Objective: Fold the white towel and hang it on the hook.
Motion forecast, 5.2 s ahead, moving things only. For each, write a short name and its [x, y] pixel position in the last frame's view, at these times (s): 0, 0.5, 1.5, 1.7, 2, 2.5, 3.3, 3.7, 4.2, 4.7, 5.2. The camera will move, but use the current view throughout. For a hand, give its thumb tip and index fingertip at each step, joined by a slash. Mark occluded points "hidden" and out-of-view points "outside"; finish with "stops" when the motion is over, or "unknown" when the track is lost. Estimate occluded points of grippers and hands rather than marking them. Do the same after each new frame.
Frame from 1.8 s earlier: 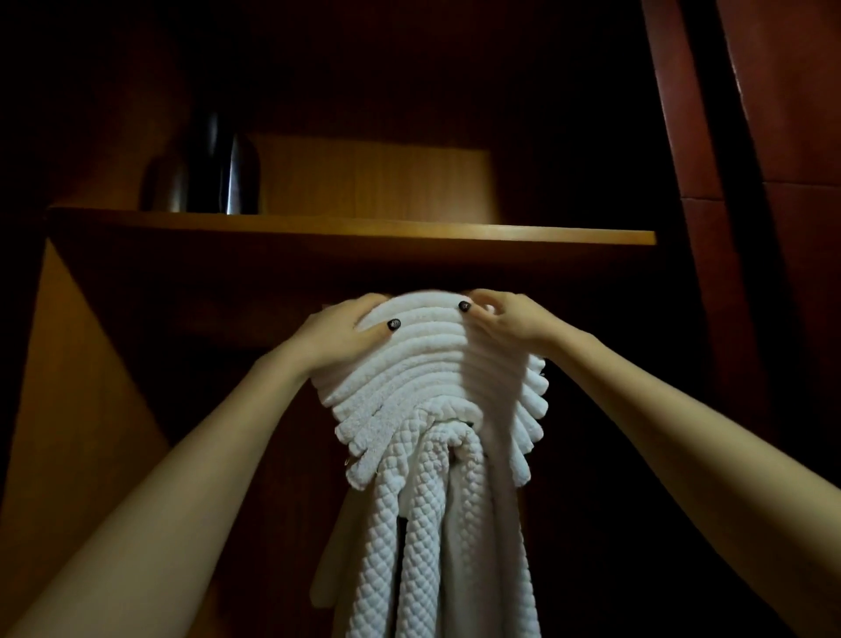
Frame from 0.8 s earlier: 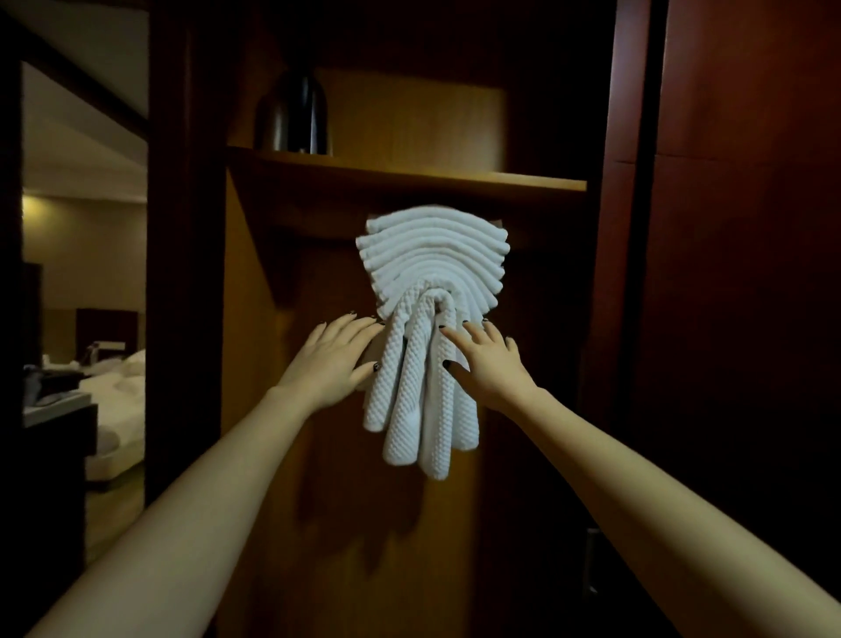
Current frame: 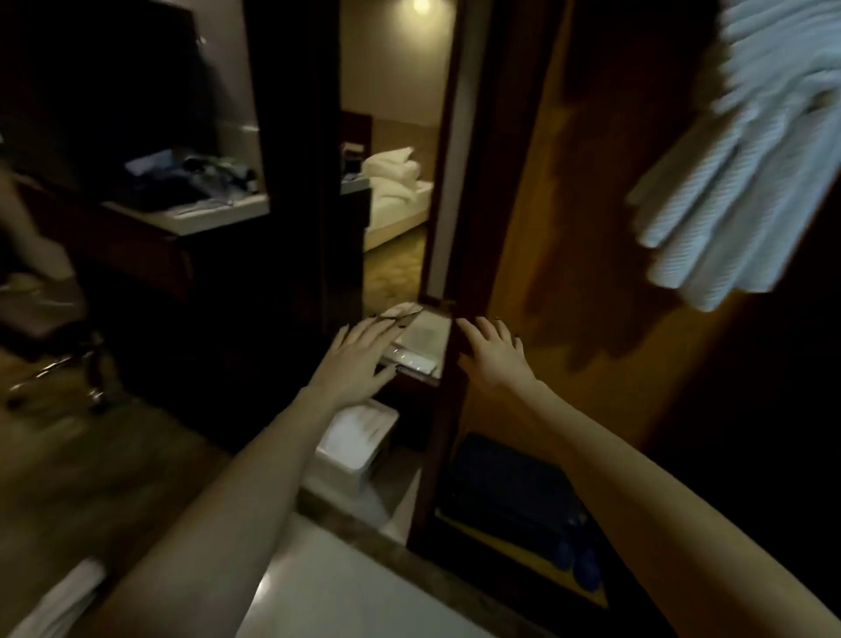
small white towel: [60, 602] [60, 602] [60, 602] [60, 602] [60, 602] [41, 624] [49, 583] [0, 513] outside [54, 347] [85, 385]
left hand: [396, 365]/[398, 324] [130, 498]/[133, 456] outside outside outside outside [1, 618]/[2, 621] outside outside [27, 339]/[34, 341] [90, 341]/[102, 339]
right hand: [461, 352]/[462, 315] [209, 454]/[220, 423] [36, 474]/[38, 463] [32, 499]/[30, 489] [59, 543]/[60, 533] [72, 575]/[81, 563] [66, 547]/[75, 548] [52, 476]/[52, 485] [29, 372]/[18, 366] [46, 343]/[43, 348] [87, 340]/[80, 347]

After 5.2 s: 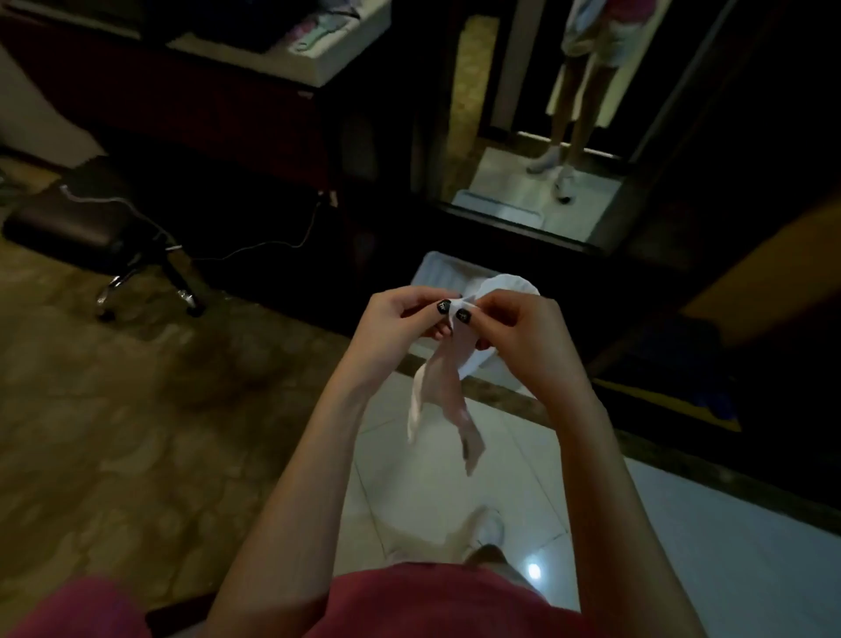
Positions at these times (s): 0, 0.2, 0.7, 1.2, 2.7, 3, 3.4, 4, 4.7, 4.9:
small white towel: [453, 362] [517, 392] [757, 439] outside outside outside outside outside outside outside
left hand: [445, 303]/[460, 297] [526, 316]/[544, 309] [781, 377]/outside outside outside outside outside outside outside outside
right hand: [460, 307]/[459, 319] [539, 322]/[535, 335] [809, 427]/[805, 418] outside outside outside outside outside outside outside

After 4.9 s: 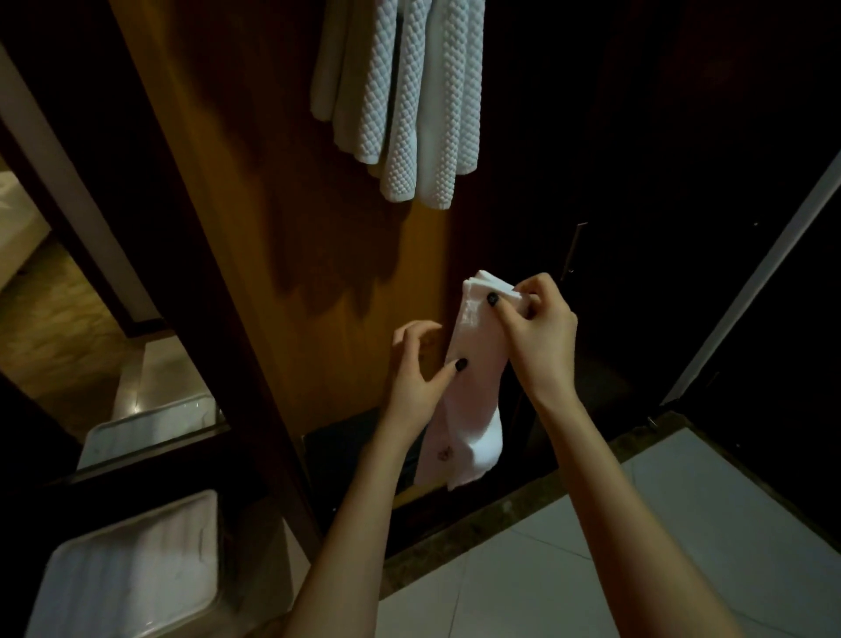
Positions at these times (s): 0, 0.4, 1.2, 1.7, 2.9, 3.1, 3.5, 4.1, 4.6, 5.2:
small white towel: [473, 379] [451, 305] [455, 295] [444, 306] [451, 320] [446, 319] [451, 311] [452, 307] [444, 314] [434, 344]
left hand: [460, 360]/[446, 326] [413, 378]/[404, 359] [397, 349]/[392, 358] [382, 361]/[381, 356] [368, 367]/[366, 371] [362, 360]/[356, 361] [366, 354]/[361, 361] [378, 376]/[379, 372] [354, 350]/[362, 343] [343, 347]/[346, 338]
right hand: [497, 294]/[509, 303] [497, 230]/[507, 244] [531, 218]/[543, 228] [517, 230]/[527, 238] [535, 249]/[541, 257] [538, 259]/[543, 267] [538, 253]/[546, 257] [517, 235]/[525, 241] [527, 256]/[532, 262] [515, 302]/[511, 297]

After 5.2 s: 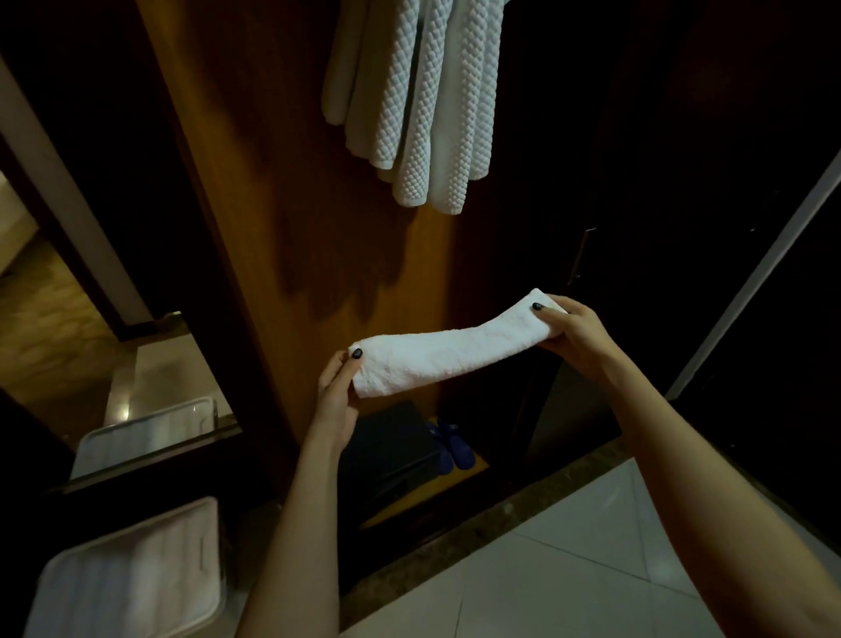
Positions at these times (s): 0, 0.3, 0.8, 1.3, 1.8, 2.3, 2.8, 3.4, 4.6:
small white towel: [453, 351] [452, 354] [459, 343] [460, 318] [466, 226] [476, 1] outside outside outside
left hand: [363, 354]/[366, 345] [351, 353]/[356, 346] [356, 329]/[364, 338] [357, 311]/[357, 321] [363, 219]/[352, 186] outside outside outside outside
right hand: [533, 309]/[528, 303] [531, 321]/[528, 321] [546, 318]/[543, 323] [555, 289]/[565, 281] [571, 199]/[565, 175] outside outside outside outside

